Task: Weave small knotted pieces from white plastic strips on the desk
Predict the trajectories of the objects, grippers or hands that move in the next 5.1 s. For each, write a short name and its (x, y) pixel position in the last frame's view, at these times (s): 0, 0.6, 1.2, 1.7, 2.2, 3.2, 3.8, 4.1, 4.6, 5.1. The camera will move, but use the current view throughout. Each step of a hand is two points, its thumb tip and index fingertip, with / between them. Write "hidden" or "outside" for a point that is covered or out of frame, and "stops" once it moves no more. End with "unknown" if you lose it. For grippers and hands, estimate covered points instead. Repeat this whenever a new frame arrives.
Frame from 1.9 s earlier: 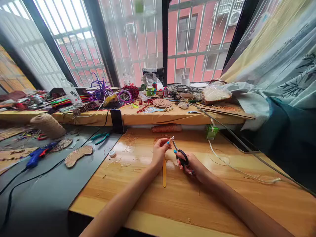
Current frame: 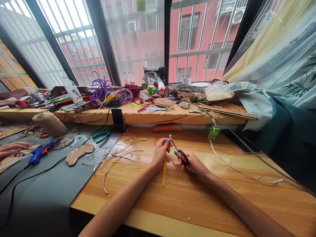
black-handled scissors: (180, 154) (190, 144) (191, 144) (189, 145) (188, 146) hidden (191, 148) (194, 145) (183, 152) (182, 151)
bundle of white plastic strips: (113, 153) (112, 156) (114, 145) (115, 149) (121, 134) (248, 174) (235, 165) stops
short knotted white plastic strip: (170, 138) (171, 148) stops
clear plastic cup: hidden hidden hidden hidden hidden hidden hidden (90, 152) (107, 148) (120, 145)
left hand: (171, 140)/(171, 142) (133, 154)/(133, 141) (117, 140)/(118, 141) (117, 144)/(115, 144) (119, 134)/(117, 136) (229, 160)/(238, 156) (172, 157)/(168, 155) (169, 155)/(166, 154) (168, 146)/(168, 149) (133, 141)/(124, 137)
right hand: (175, 152)/(180, 164) (186, 144)/(188, 149) (186, 145)/(187, 150) (185, 146)/(187, 151) (184, 147)/(186, 151) (186, 153)/(183, 151) (186, 146)/(187, 150) (188, 144)/(189, 148) (178, 151)/(177, 156) (177, 151)/(177, 157)

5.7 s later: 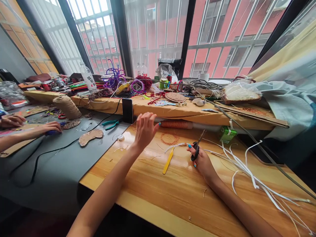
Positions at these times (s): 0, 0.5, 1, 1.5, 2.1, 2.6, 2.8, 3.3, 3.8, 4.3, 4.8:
black-handled scissors: (197, 148) (203, 147) (202, 146) (203, 147) (206, 144) stops
short knotted white plastic strip: (176, 145) (176, 145) (182, 152) (181, 146) (184, 144) (184, 152) (186, 152) (187, 153) (188, 153) (187, 153) (187, 156)
left hand: (158, 125)/(156, 116) (176, 151)/(174, 150) (176, 150)/(177, 148) (177, 144)/(178, 146) (182, 144)/(185, 146) (185, 150)/(188, 153) (188, 150)/(186, 156) (187, 150)/(184, 156) (187, 151)/(185, 156) (187, 152)/(185, 157) (187, 156)/(186, 161)
right hand: (190, 147)/(188, 147) (197, 144)/(193, 147) (196, 144)/(192, 150) (201, 150)/(206, 141) (188, 150)/(185, 152) (189, 148)/(187, 149) (189, 148)/(187, 150) (190, 148)/(187, 153) (189, 150)/(185, 151) (190, 150)/(186, 152) (189, 151)/(186, 156)

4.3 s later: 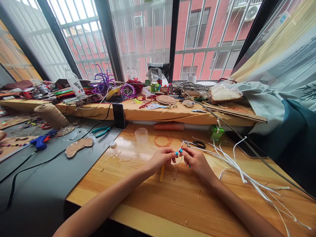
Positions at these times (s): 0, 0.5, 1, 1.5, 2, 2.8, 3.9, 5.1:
short knotted white plastic strip: (179, 155) (180, 157) (180, 159) (179, 159) (179, 160) (188, 163) (185, 168) (192, 145)
left hand: (179, 153)/(177, 158) (179, 157)/(179, 162) (181, 159)/(180, 164) (175, 151)/(176, 152) (172, 152)/(174, 152) (171, 153)/(175, 149) unknown
right hand: (181, 151)/(178, 153) (181, 152)/(178, 158) (180, 152)/(177, 158) (179, 155)/(176, 158) (178, 156)/(175, 160) (182, 159)/(186, 165) (178, 160)/(179, 165) (194, 143)/(193, 146)

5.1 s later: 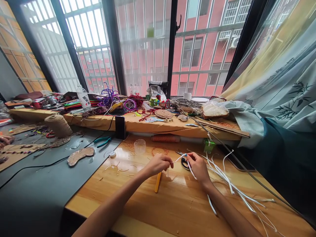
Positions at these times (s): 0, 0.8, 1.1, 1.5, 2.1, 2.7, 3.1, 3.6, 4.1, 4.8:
black-handled scissors: (186, 160) (186, 160) (186, 160) (186, 160) (186, 160) (186, 160) (186, 160) (186, 159) (184, 155) (179, 163)
short knotted white plastic strip: (184, 156) (178, 160) (178, 164) (174, 161) (173, 159) (173, 159) (174, 163) (171, 159) (169, 162) (166, 151)
left hand: (167, 164)/(173, 168) (175, 159)/(175, 160) (176, 164)/(176, 164) (172, 156)/(172, 161) (170, 155)/(170, 159) (171, 156)/(172, 159) (172, 158)/(172, 159) (167, 154)/(167, 152) (167, 152)/(164, 149) (165, 148)/(166, 155)
right hand: (186, 154)/(185, 157) (179, 158)/(177, 159) (178, 159)/(176, 163) (178, 159)/(175, 161) (176, 162)/(177, 168) (175, 160)/(174, 165) (175, 159)/(173, 165) (188, 162)/(189, 156) (181, 159)/(178, 150) (176, 165)/(172, 161)

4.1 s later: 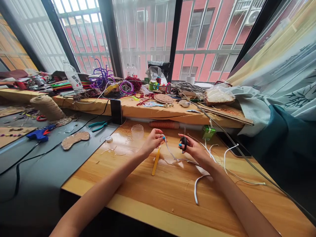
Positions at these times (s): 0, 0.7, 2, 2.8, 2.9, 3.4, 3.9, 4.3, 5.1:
black-handled scissors: (184, 141) (178, 149) (175, 152) (173, 151) (173, 151) (183, 141) (180, 143) stops
short knotted white plastic strip: (168, 147) (165, 137) (164, 139) (163, 138) (163, 138) (165, 138) (169, 137) (167, 150) (169, 151)
left hand: (166, 138)/(163, 134) (165, 134)/(165, 141) (165, 135)/(161, 143) (164, 135)/(164, 142) (164, 134)/(164, 142) (164, 134)/(164, 141) (166, 137)/(168, 139) (173, 147)/(175, 141) (173, 142)/(176, 143)
right hand: (181, 144)/(178, 136) (175, 151)/(170, 147) (173, 156)/(170, 153) (171, 155)/(169, 154) (170, 155)/(168, 153) (181, 143)/(181, 138) (184, 143)/(182, 136) (177, 146)/(173, 142) (175, 147)/(172, 144)

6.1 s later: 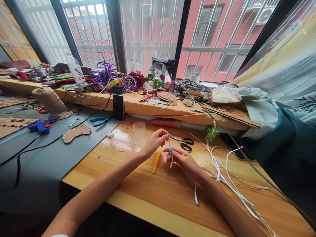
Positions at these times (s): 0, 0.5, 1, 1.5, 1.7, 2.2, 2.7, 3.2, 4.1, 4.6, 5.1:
left hand: (171, 135)/(170, 137) (172, 138)/(171, 141) (168, 133)/(167, 136) (168, 133)/(166, 136) (167, 133)/(166, 136) (167, 135)/(166, 138) (171, 137)/(169, 133) (170, 139)/(171, 138) (173, 145)/(176, 140) (172, 141)/(176, 142) (173, 143)/(176, 144)
right hand: (170, 150)/(165, 150) (169, 152)/(166, 155) (168, 152)/(166, 149) (168, 150)/(166, 154) (166, 155)/(168, 158) (168, 162)/(169, 168) (170, 152)/(167, 152) (170, 151)/(166, 148) (174, 146)/(171, 141) (172, 150)/(168, 150) (173, 149)/(168, 149)

